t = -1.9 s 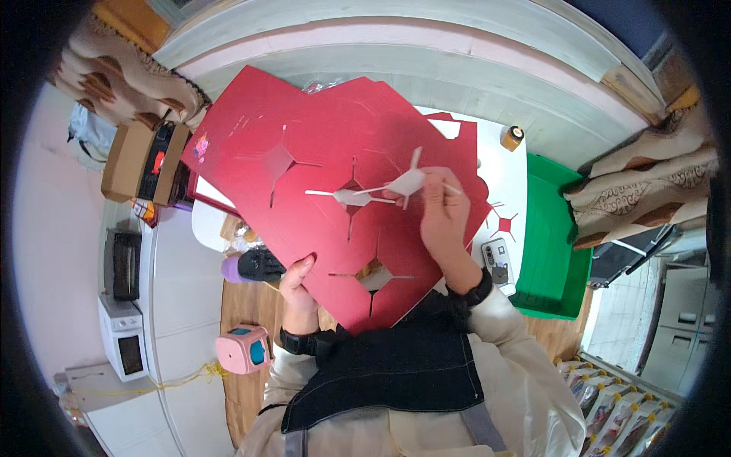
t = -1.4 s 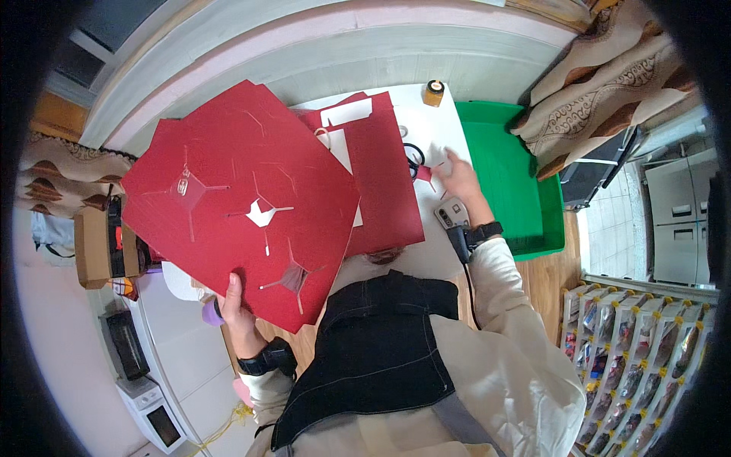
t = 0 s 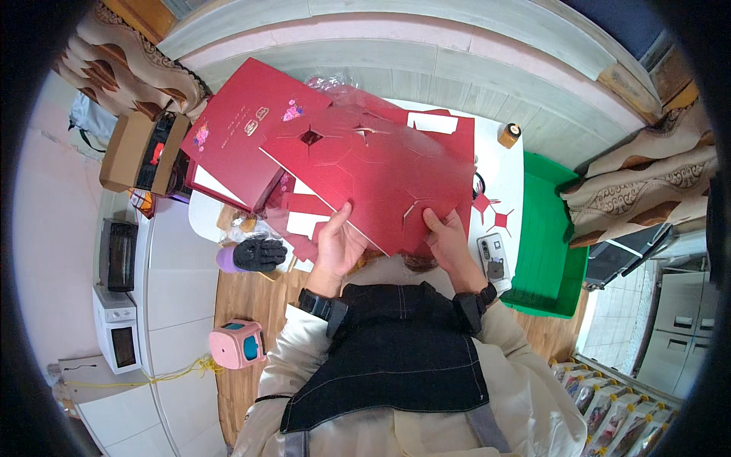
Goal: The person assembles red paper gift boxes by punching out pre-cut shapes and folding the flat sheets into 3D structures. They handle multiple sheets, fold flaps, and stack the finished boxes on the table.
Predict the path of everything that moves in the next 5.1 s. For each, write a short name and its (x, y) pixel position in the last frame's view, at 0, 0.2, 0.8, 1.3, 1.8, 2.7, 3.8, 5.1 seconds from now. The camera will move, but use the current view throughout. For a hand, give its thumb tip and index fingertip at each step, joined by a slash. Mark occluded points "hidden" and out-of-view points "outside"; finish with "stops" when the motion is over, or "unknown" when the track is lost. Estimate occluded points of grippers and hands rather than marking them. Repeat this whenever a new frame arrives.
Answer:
red die-cut insert sheet with star-shaped holes: (371, 177) (357, 178) (355, 172) (366, 161) (367, 159) (362, 163) (381, 185) (372, 171)
star-shaped paper cutout: hidden hidden hidden (377, 191) (376, 187) (382, 191) (505, 212) hidden
left hand: (342, 201)/(363, 185) (328, 202)/(345, 181) (341, 209)/(345, 191) (365, 218)/(371, 200) (346, 219)/(348, 206) (364, 221)/(378, 207) (308, 207)/(333, 198) (375, 221)/(378, 210)
right hand: (427, 209)/(425, 193) (427, 211)/(424, 194) (419, 196)/(430, 189) (381, 209)/(385, 179) (394, 200)/(393, 189) (392, 198)/(392, 193) (514, 201)/(511, 203) (388, 222)/(391, 195)

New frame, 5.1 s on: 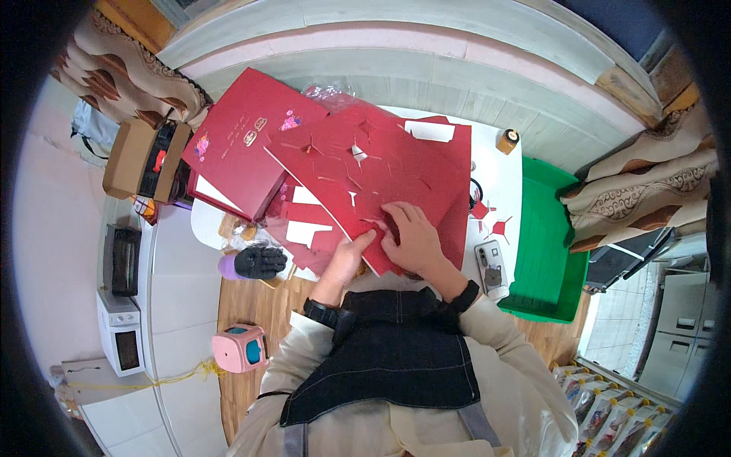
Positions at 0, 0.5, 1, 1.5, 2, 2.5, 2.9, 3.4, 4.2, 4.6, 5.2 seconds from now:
red die-cut insert sheet with star-shaped holes: (368, 181) (370, 179) (368, 181) (368, 189) (344, 186) (368, 167) (343, 165) (337, 186) (370, 182) (417, 188) (397, 195)
star-shaped paper cutout: (385, 226) (398, 213) (403, 215) (496, 213) (491, 219) (491, 219) (491, 219) (491, 219) hidden hidden hidden
star-shaped paper cutout: hidden hidden hidden hidden hidden hidden hidden (375, 196) (492, 201) (507, 230) (492, 222)
left hand: (371, 231)/(375, 220) (362, 224)/(374, 215) (346, 222)/(369, 210) (330, 226)/(348, 208) (287, 218)/(325, 196) (325, 217)/(353, 191) (333, 223)/(337, 194) (310, 249)/(322, 204) (305, 232)/(330, 208) (367, 229)/(373, 217) (355, 235)/(363, 226)
right hand: (384, 232)/(386, 205) (402, 206)/(398, 203) (409, 211)/(402, 211) (496, 215)/(517, 207) (431, 219)/(436, 211) (412, 231)/(406, 225) (405, 244)/(401, 240) (371, 210)/(379, 173) (508, 189)/(504, 190) (513, 221)/(509, 219) (439, 232)/(441, 218)

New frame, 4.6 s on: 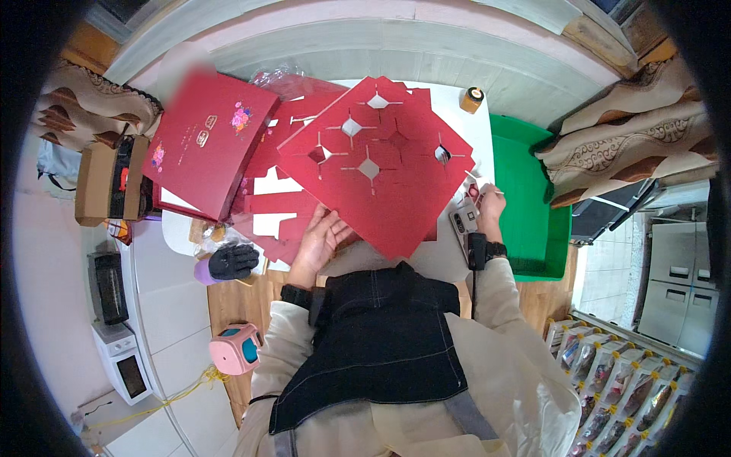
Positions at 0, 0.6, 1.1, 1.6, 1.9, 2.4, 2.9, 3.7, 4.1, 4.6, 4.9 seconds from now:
red die-cut insert sheet with star-shaped holes: (379, 160) (360, 171) (351, 171) (357, 168) (356, 166) (336, 172) (316, 166) (302, 171) (305, 170) (275, 169) (275, 177)
star-shaped paper cutout: (482, 192) (464, 187) hidden hidden hidden hidden hidden hidden hidden hidden hidden
star-shaped paper cutout: hidden hidden (350, 220) (360, 219) (385, 188) (464, 182) (464, 186) (464, 186) (464, 186) hidden hidden
star-shaped paper cutout: hidden hidden hidden hidden hidden hidden hidden (329, 193) (404, 148) (456, 176) hidden
left hand: (332, 211)/(337, 198) (321, 219)/(328, 208) (326, 227)/(333, 212) (329, 217)/(335, 210) (324, 211)/(331, 200) (289, 217)/(300, 208) (250, 217)/(273, 191) (283, 214)/(272, 181) (286, 218)/(269, 184) (239, 211)/(236, 200) (217, 220)/(229, 200)
right hand: (488, 183)/(483, 181) (408, 204)/(409, 189) (343, 229)/(354, 201) (352, 232)/(348, 202) (370, 196)/(392, 165) (473, 171)/(496, 161) (372, 200)/(380, 171) (322, 201)/(326, 180) (391, 154)/(397, 147) (457, 171)/(474, 156) (433, 135)/(442, 116)

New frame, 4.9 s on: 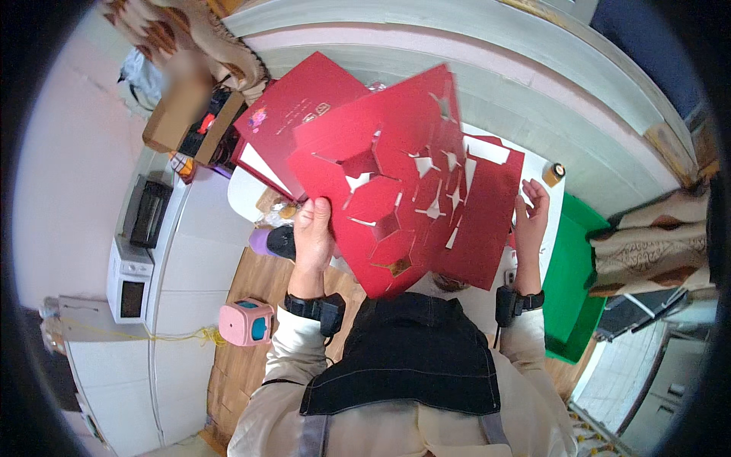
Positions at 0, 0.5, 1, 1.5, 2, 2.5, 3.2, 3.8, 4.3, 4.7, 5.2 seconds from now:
red die-cut insert sheet with star-shaped holes: (386, 183) (391, 200) (388, 189) (400, 215) (404, 183) (413, 178) (470, 182) (430, 198) (440, 214) (446, 228) (441, 205)
left hand: (319, 199)/(333, 186) (312, 217)/(330, 203) (305, 211)/(260, 176) (382, 197)/(356, 177) (370, 187)/(368, 154) (332, 200)/(358, 165) (376, 211)/(363, 137) (402, 198)/(394, 175) (396, 205)/(411, 172) (385, 217)/(401, 194) (358, 213)/(368, 189)
right hand: (518, 196)/(530, 181) (487, 178)/(498, 162) (428, 159)/(428, 137) (402, 193)/(412, 155) (442, 175)/(433, 161) (474, 174)/(457, 151) (530, 153)/(540, 143) (443, 198)/(458, 171) (474, 200)/(467, 176) (491, 210)/(504, 196) (522, 179)/(546, 130)

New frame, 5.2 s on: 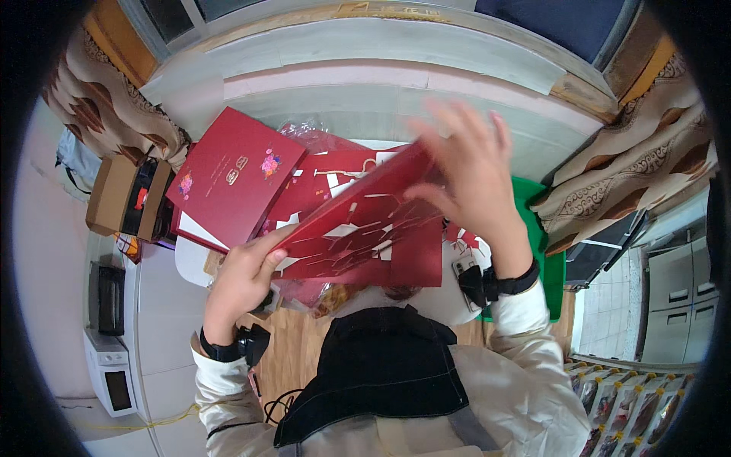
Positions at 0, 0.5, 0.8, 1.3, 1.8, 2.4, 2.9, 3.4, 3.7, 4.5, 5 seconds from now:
red die-cut insert sheet with star-shaped holes: (360, 223) (324, 265) (251, 314) (333, 301) (334, 294) (322, 275) (325, 271) (382, 193) (369, 223) (315, 278) (326, 263)
left hand: (288, 251)/(293, 228) (286, 323)/(261, 292) (309, 320)/(288, 290) (334, 327)/(324, 307) (326, 315)/(331, 287) (293, 308)/(294, 291) (277, 302)/(277, 289) (290, 273)/(274, 244) (339, 243)/(338, 203) (326, 261)/(321, 241) (291, 270)/(290, 251)
right hand: (423, 177)/(428, 127) (400, 237)/(407, 213) (325, 301)/(328, 271) (372, 329)/(372, 296) (399, 310)/(386, 289) (398, 266)/(392, 239) (412, 245)/(413, 226) (448, 182)/(461, 155) (394, 198)/(402, 171) (392, 230)/(386, 221) (424, 232)/(407, 204)

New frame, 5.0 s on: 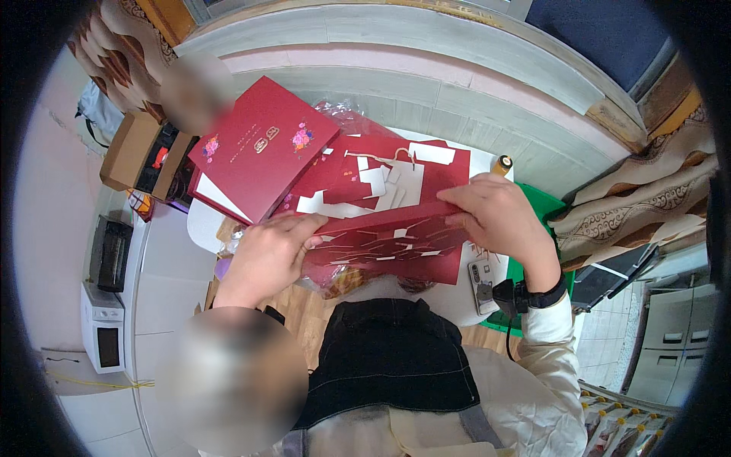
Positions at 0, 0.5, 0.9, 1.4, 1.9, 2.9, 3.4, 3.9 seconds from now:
red die-cut insert sheet with star-shaped holes: (388, 234) (314, 122) (280, 135) (299, 141) stops
large flat red paper gift bag: (411, 194) (411, 194) (407, 214) (412, 208) (417, 200) stops
small red and white flat box blank: (386, 183) (386, 183) (386, 183) (386, 183) (386, 183) (419, 227) (428, 248) (463, 225)
left hand: (316, 244)/(319, 225) (195, 149)/(206, 145) (233, 174)/(246, 169) (325, 201)/(318, 184) (361, 213)/(353, 188) (348, 210)/(328, 182) (349, 203)/(342, 184) (313, 223)/(312, 213)
right hand: (455, 226)/(443, 196) (497, 201)/(507, 183) (448, 242)/(449, 234) (463, 241)/(464, 233) (410, 224)/(422, 215) (444, 250)/(448, 239) (457, 270)/(460, 255) (484, 253)/(489, 241)

